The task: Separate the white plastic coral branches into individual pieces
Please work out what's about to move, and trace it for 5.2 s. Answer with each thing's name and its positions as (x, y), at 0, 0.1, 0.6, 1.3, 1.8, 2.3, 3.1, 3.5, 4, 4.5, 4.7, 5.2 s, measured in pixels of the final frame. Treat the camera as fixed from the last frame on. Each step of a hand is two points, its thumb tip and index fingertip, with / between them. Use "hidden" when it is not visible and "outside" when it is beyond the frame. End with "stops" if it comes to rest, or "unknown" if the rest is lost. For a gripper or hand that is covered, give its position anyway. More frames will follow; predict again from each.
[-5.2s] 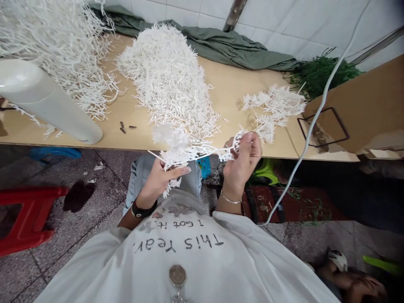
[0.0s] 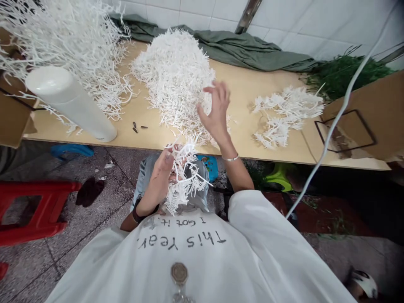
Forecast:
white plastic coral branch: (183, 175) (184, 172) (184, 166) (178, 171) (189, 179) (182, 189) (178, 180) (186, 194) (179, 190) (180, 189) (180, 189) (185, 198)
left hand: (171, 154)/(182, 152) (175, 149)/(178, 143) (173, 154)/(169, 153) (180, 158)/(184, 151) (184, 162)/(189, 159) (183, 155)/(175, 173) (171, 152)/(178, 170) (167, 157)/(168, 182) (172, 154)/(170, 179) (179, 159)/(179, 182) (180, 160)/(178, 185) (163, 159)/(165, 185)
right hand: (194, 103)/(200, 95) (195, 116)/(184, 112) (194, 159)/(181, 138) (186, 158)/(180, 154) (189, 163)/(196, 171) (187, 158)/(187, 167) (201, 136)/(195, 138) (188, 172)/(198, 184) (213, 117)/(215, 106) (188, 166)/(183, 161) (195, 164)/(200, 174) (252, 148)/(247, 163)

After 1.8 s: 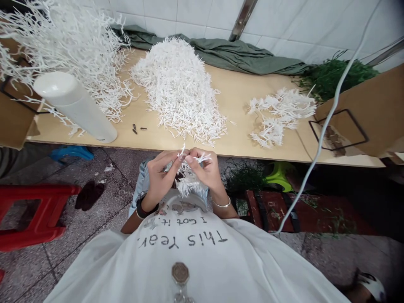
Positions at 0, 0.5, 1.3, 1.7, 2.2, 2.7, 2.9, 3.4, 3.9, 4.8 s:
white plastic coral branch: (186, 174) (179, 184) (176, 175) (183, 188) (176, 183) (178, 183) (177, 184) (182, 191) (179, 181) (175, 170)
left hand: (181, 158)/(186, 156) (180, 152)/(173, 169) (168, 149)/(175, 167) (165, 153)/(166, 178) (169, 149)/(168, 174) (176, 155)/(176, 177) (177, 156)/(175, 180) (161, 154)/(163, 181) (172, 143)/(180, 152) (174, 152)/(177, 138)
right hand: (185, 158)/(193, 167) (183, 154)/(184, 164) (196, 134)/(191, 136) (185, 166)/(194, 178) (208, 116)/(209, 106) (185, 161)/(180, 158) (191, 159)/(197, 169) (243, 142)/(240, 157) (210, 115)/(213, 124) (180, 158)/(183, 169)

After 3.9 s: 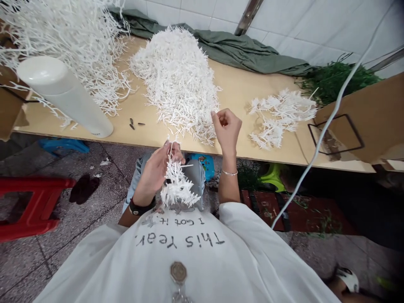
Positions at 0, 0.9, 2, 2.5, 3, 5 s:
white plastic coral branch: (177, 183) (173, 170) (182, 170) (177, 180) (177, 183) (150, 172)
left hand: (170, 142)/(178, 152) (172, 152)/(176, 138) (194, 166)/(190, 174) (192, 178)/(187, 185) (171, 163)/(168, 178) (148, 157)/(165, 170)
right hand: (211, 114)/(214, 123) (178, 158)/(181, 169) (200, 150)/(190, 149) (188, 166)/(196, 180) (233, 146)/(215, 170) (210, 109)/(218, 109)

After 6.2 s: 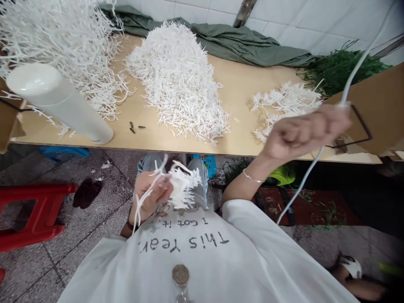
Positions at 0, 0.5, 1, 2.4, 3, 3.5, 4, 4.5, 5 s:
white plastic coral branch: (174, 183) (178, 166) (192, 189) (171, 173) (191, 168) (186, 171) (186, 166) (184, 172) (187, 161)
left hand: (164, 176)/(162, 200) (180, 156)/(181, 175) (167, 179)/(159, 194) (188, 166)/(175, 171) (197, 161)/(188, 182) (190, 160)/(187, 181) (195, 172)/(190, 187) (177, 163)/(183, 182) (180, 188)/(189, 143)
right hand: (307, 124)/(280, 135) (203, 124)/(197, 126) (222, 134)/(225, 167) (183, 158)/(192, 173) (205, 138)/(213, 162) (213, 112)/(221, 111) (201, 160)/(208, 169) (226, 119)/(223, 123) (208, 152)/(200, 160)

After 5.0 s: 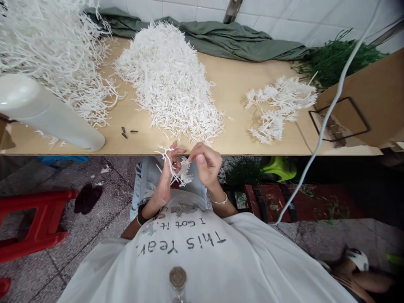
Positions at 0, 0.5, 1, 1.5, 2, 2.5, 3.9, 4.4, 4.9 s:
white plastic coral branch: (177, 167) (178, 167) (196, 188) (184, 181) (201, 181) (175, 192) (169, 178) (136, 176) (159, 177)
left hand: (168, 196)/(180, 146) (170, 158)/(186, 156) (194, 178)/(193, 188) (171, 157)/(182, 164) (171, 173)/(188, 187) (173, 188)/(178, 205) (155, 176)/(161, 191) (125, 167)/(141, 179) (150, 162)/(156, 179)
right hand: (196, 156)/(191, 164) (186, 168)/(184, 177) (238, 146)/(215, 155) (196, 169)/(198, 167) (227, 163)/(225, 164) (197, 178)/(196, 165) (199, 149)/(201, 168) (182, 136)/(180, 140) (171, 164)/(190, 174)

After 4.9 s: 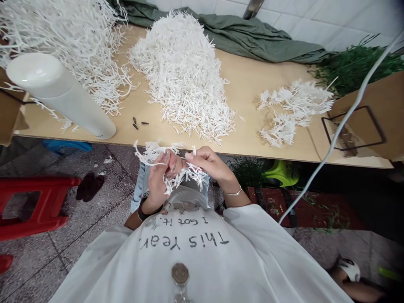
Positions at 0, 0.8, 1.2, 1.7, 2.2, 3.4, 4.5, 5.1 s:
white plastic coral branch: (174, 168) (154, 164) (158, 160) (174, 162) (166, 162) (148, 159) (123, 166) (170, 163)
left hand: (168, 152)/(171, 169) (145, 152)/(157, 171) (164, 148)/(169, 168) (173, 147)/(174, 166) (159, 143)/(161, 164) (149, 145)/(157, 165) (130, 149)/(139, 170) (176, 147)/(175, 164)
right hand: (186, 156)/(202, 168) (211, 110)/(217, 108) (190, 158)/(199, 170) (197, 159)/(202, 169) (281, 100)/(263, 102) (175, 165)/(166, 155) (236, 138)/(229, 149) (190, 162)/(199, 168)

